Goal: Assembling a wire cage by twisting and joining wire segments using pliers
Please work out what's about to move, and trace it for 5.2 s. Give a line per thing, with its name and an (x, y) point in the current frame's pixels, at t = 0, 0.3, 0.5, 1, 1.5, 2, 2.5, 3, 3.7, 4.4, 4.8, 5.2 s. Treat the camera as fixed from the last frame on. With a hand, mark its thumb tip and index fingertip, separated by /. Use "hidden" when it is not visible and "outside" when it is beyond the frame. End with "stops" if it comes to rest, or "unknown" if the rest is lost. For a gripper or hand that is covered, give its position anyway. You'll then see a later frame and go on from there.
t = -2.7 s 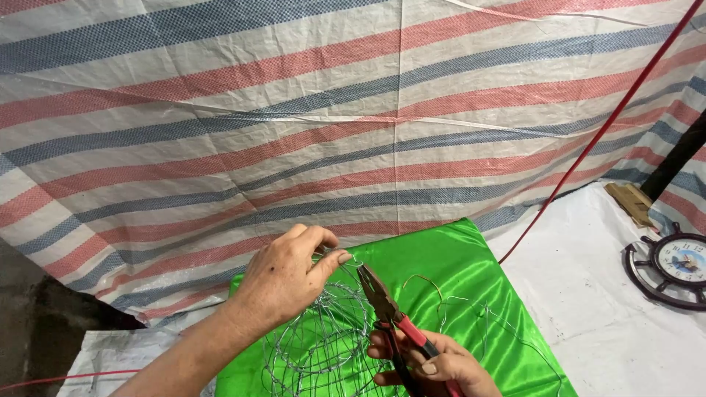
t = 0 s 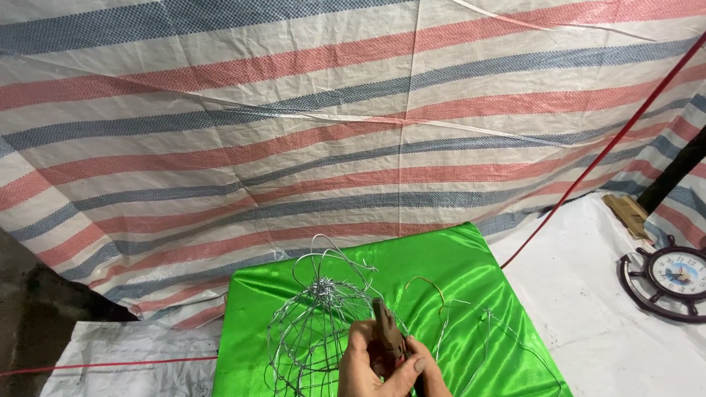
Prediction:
red-handled pliers: (390, 344) (413, 342) (415, 343) (409, 342) (404, 335) (402, 325) (393, 309) (390, 305) (392, 307) (388, 301) stops
wire cage: (318, 336) (318, 336) (318, 336) (342, 337) (334, 339) (330, 344) (327, 343) (332, 339) (337, 337) (330, 340) stops
left hand: (424, 360)/(399, 337) (379, 394)/(370, 381) (371, 355)/(360, 345) (341, 260)/(335, 268) (347, 261)/(337, 261) (350, 257)/(343, 260) (350, 264)/(343, 266) (365, 242)/(353, 259) (352, 253)/(343, 253) (351, 261)/(348, 257) (358, 261)/(347, 256) (357, 257)/(351, 256)
right hand: (411, 347)/(404, 338) (438, 386)/(395, 343) (443, 395)/(398, 343) (429, 391)/(395, 347) (425, 388)/(386, 334) (427, 375)/(385, 324) (418, 361)/(376, 309) (410, 351)/(374, 306) (407, 348)/(376, 304) (405, 349)/(376, 294) (405, 345)/(376, 294) (406, 341)/(375, 290)

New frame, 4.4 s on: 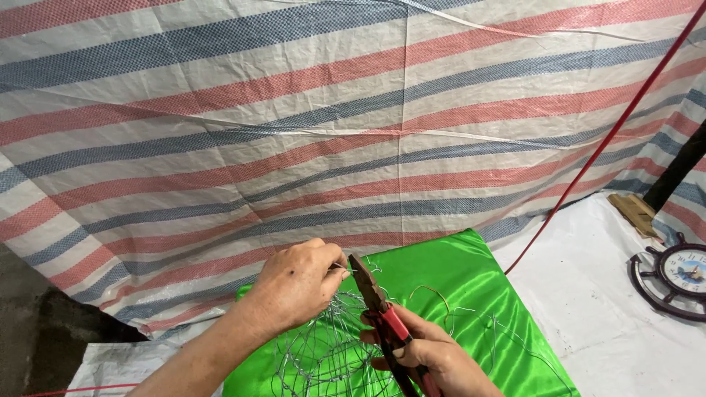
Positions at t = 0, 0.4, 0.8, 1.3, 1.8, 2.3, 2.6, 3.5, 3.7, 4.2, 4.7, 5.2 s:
red-handled pliers: (383, 312) (382, 312) (380, 309) (378, 307) (376, 299) (383, 298) (376, 298) (379, 298) (382, 265) (385, 291) (376, 245) (375, 277)
wire cage: (327, 353) (324, 353) (323, 354) (326, 355) (328, 357) (334, 360) (326, 355) (333, 351) (341, 348) (339, 354) (331, 357) (324, 358)
left hand: (345, 273)/(343, 269) (352, 273)/(342, 268) (351, 269)/(346, 269) (351, 269)/(344, 269) (350, 267)/(337, 270) (356, 274)/(342, 275) (348, 273)/(335, 278) (348, 274)/(343, 278) (351, 268)/(338, 269) (352, 271)/(343, 278) (347, 241)/(345, 254) (340, 264)/(332, 262)
right hand: (401, 359)/(372, 305) (401, 355)/(372, 305) (401, 351)/(370, 301) (391, 348)/(365, 296) (372, 324)/(363, 309) (380, 330)/(368, 285) (384, 334)/(359, 299) (386, 332)/(364, 300) (401, 303)/(383, 258) (396, 326)/(370, 293) (390, 281)/(382, 238) (379, 311)/(368, 267)

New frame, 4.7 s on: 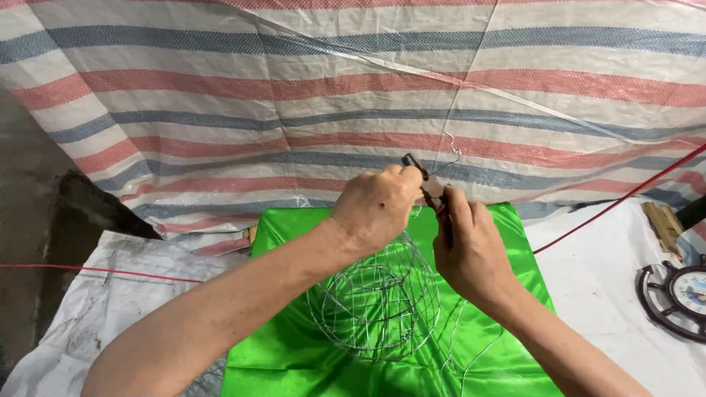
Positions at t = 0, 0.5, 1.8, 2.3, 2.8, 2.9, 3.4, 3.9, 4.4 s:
red-handled pliers: (436, 196) (427, 228) (432, 223) (430, 237) (436, 230) (440, 216) (425, 249) (479, 284) (474, 330)
left hand: (412, 185)/(407, 198) (403, 207)/(393, 203) (403, 201)/(390, 204) (401, 207)/(391, 214) (410, 213)/(396, 209) (412, 207)/(401, 208) (404, 216)/(394, 220) (398, 211)/(379, 212) (402, 216)/(382, 216)
right hand: (441, 236)/(446, 191) (426, 263)/(420, 217) (425, 253)/(418, 215) (428, 269)/(404, 250) (435, 261)/(435, 254) (447, 248)/(447, 227) (416, 284)/(401, 266) (468, 310)/(470, 303) (477, 357)/(453, 328)

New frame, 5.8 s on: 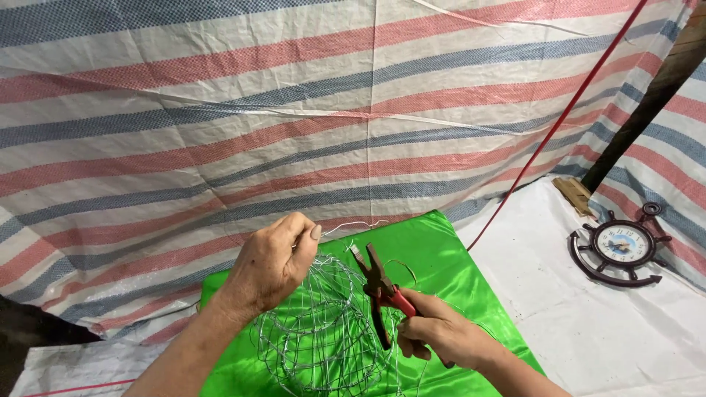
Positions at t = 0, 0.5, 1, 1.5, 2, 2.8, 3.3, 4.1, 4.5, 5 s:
red-handled pliers: (384, 291) (357, 262) (351, 257) (351, 250) (351, 251) (359, 256) (365, 264) (388, 313) (390, 297) (382, 284)
wire cage: (318, 329) (321, 331) (316, 331) (317, 326) (318, 328) (317, 328) (307, 300) stops
left hand: (316, 233)/(308, 248) (313, 234)/(308, 250) (315, 230)/(308, 247) (318, 224)/(322, 226) (321, 224)/(323, 227) (299, 251)/(302, 227) (359, 351)/(360, 331) (388, 342)/(386, 327) (358, 325)/(337, 294) (330, 241)/(309, 216)
right hand: (404, 327)/(374, 306) (375, 295)/(351, 273) (369, 285)/(346, 262) (369, 280)/(345, 257) (368, 283)/(354, 270) (375, 286)/(359, 263) (376, 296)/(358, 280) (389, 351)/(379, 330) (401, 326)/(385, 304) (392, 309)/(378, 294)

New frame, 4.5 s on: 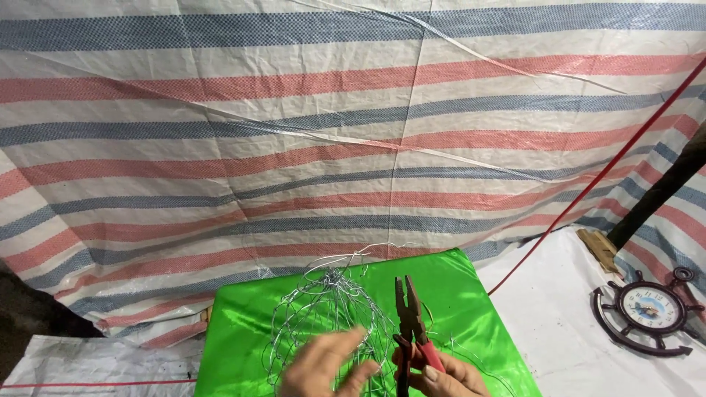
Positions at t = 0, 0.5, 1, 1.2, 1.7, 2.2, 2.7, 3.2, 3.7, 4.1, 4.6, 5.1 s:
red-handled pliers: (414, 340) (406, 325) (398, 311) (397, 309) (390, 299) (382, 289) (381, 286) (379, 287) (380, 287) (378, 290) (390, 271) (393, 295)
wire cage: (329, 325) (329, 325) (350, 342) (350, 342) (346, 339) (338, 342) (336, 343) (335, 344) (337, 349) (334, 353) (345, 348) (336, 340)
left hand: (380, 367)/(361, 329) (363, 275)/(343, 246) (335, 258)/(345, 252) (329, 258)/(342, 260) (327, 258)/(340, 260) (335, 258)/(347, 257) (336, 257)/(345, 257) (335, 259)/(344, 256) (336, 257)/(346, 256) (336, 253)/(343, 254) (353, 253)/(351, 244) (355, 266)/(355, 261)
right hand: (423, 374)/(407, 346) (415, 353)/(400, 334) (403, 338)/(392, 328) (403, 336)/(389, 327) (401, 322)/(386, 313) (391, 315)/(372, 304) (387, 314)/(370, 301) (386, 316)/(369, 301) (383, 306)/(382, 295) (374, 293)/(370, 303) (386, 292)/(384, 279) (384, 321)/(377, 309)

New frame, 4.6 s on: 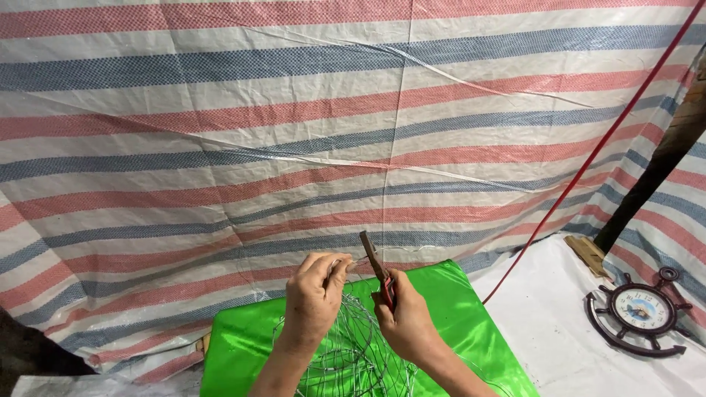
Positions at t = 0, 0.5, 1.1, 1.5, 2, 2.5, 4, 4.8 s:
red-handled pliers: (384, 281) (387, 302) (388, 272) (388, 291) (373, 312) (385, 270) (373, 262) (363, 309)
wire cage: (344, 355) (337, 347) (347, 347) (348, 359) (321, 360) (343, 368) (346, 368) (309, 363)
left hand: (347, 264)/(345, 256) (350, 276)/(350, 271) (354, 262)/(350, 261) (348, 267)/(349, 265) (332, 281)/(333, 281) (360, 272)/(348, 274) (355, 267)/(346, 270) (324, 280)/(324, 276)
right hand: (381, 302)/(378, 289) (380, 327)/(373, 317) (393, 290)/(387, 281) (376, 311)/(381, 304) (377, 340)/(356, 331) (392, 285)/(391, 278) (375, 281)/(376, 275) (367, 334)/(345, 327)

